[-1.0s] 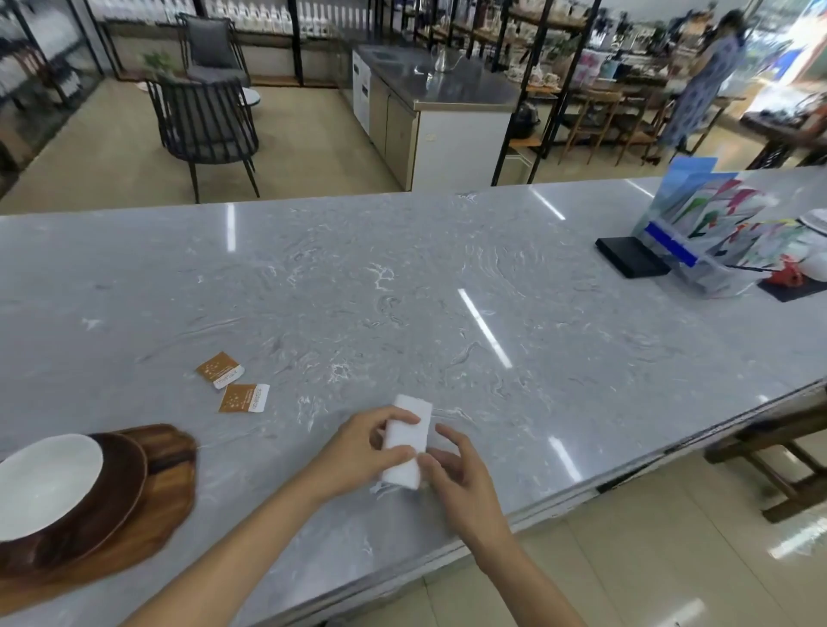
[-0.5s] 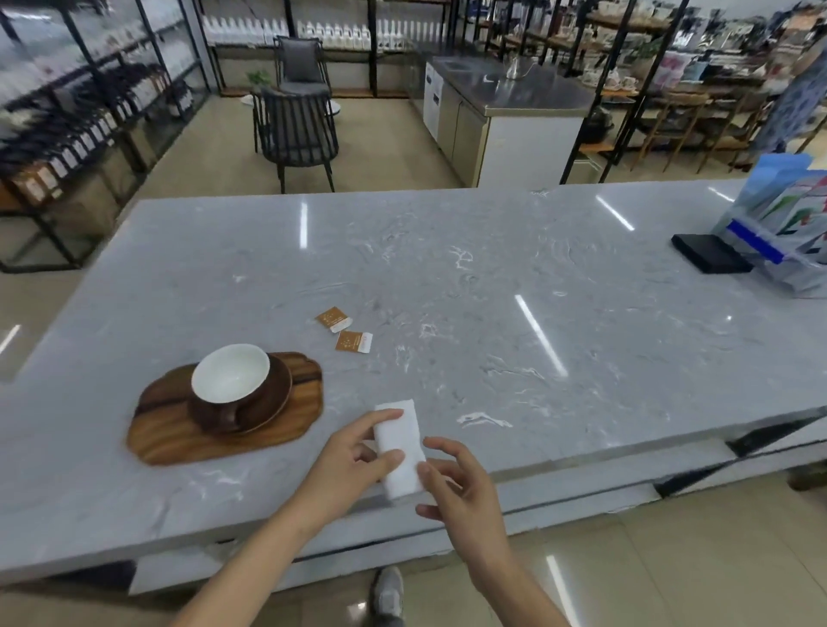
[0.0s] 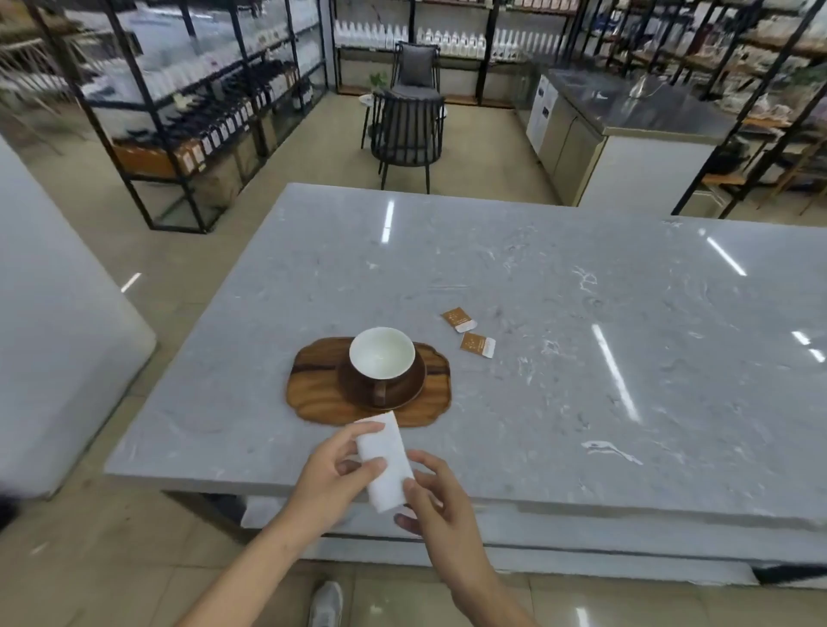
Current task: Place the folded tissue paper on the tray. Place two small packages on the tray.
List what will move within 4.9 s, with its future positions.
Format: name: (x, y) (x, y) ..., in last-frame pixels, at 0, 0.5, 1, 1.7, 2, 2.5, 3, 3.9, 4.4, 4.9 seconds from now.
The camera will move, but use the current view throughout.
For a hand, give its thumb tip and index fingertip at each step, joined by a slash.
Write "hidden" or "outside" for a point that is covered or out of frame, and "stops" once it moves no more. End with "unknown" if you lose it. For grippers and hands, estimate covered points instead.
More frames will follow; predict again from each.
folded white tissue paper: (384, 462) (312, 400) (314, 379) (320, 377) stops
small orange and white packet: (478, 345) (478, 345) (478, 345) (478, 345) (478, 345) (478, 345) (478, 346) (472, 364) (473, 372) (460, 363)
left hand: (385, 463)/(385, 430) (312, 400)/(317, 373) (306, 376)/(320, 361) (314, 372)/(335, 349) (313, 368)/(337, 345) (334, 340)/(353, 313) (419, 306)/(433, 280) (487, 341)/(488, 319) (492, 353)/(495, 347) (475, 346)/(475, 342)
right hand: (408, 479)/(405, 458) (307, 452)/(311, 410) (315, 427)/(318, 394) (308, 427)/(324, 388) (306, 425)/(323, 387) (344, 371)/(346, 342) (467, 323)/(467, 312) (499, 335)/(490, 333) (495, 337)/(489, 323) (457, 323)/(474, 320)

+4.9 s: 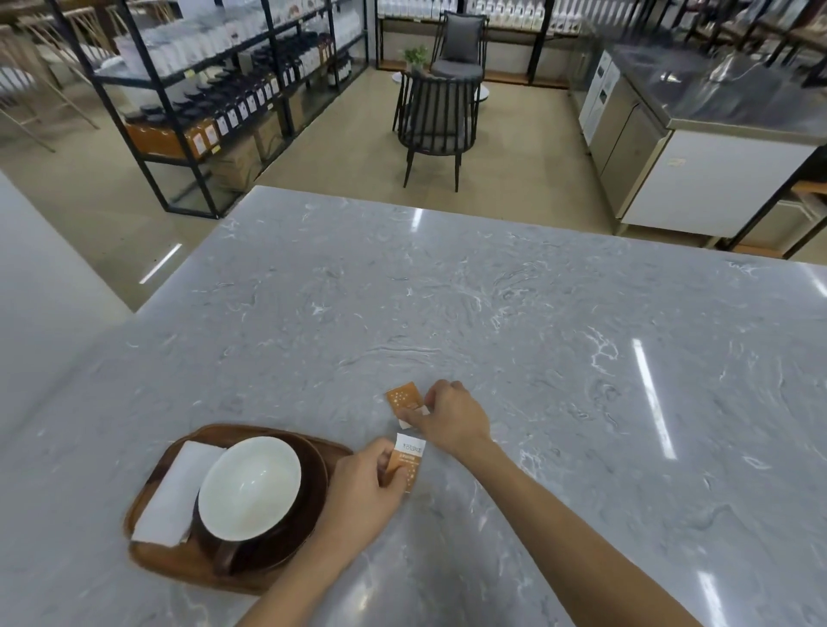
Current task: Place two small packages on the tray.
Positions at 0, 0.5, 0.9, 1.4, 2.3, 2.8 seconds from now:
small orange and white packet: (406, 459) (409, 470) (406, 462) (399, 465) (351, 521) (347, 517)
small orange and white packet: (407, 403) (427, 419) (454, 426) (448, 473) (360, 531) (348, 521)
left hand: (403, 470)/(404, 463) (406, 482)/(404, 475) (404, 475)/(404, 467) (396, 474)/(402, 467) (343, 573)/(340, 519) (342, 607)/(340, 546)
right hand: (399, 412)/(429, 404) (414, 423)/(438, 403) (457, 436)/(439, 415) (458, 468)/(453, 444) (369, 524)/(370, 507) (349, 516)/(356, 496)

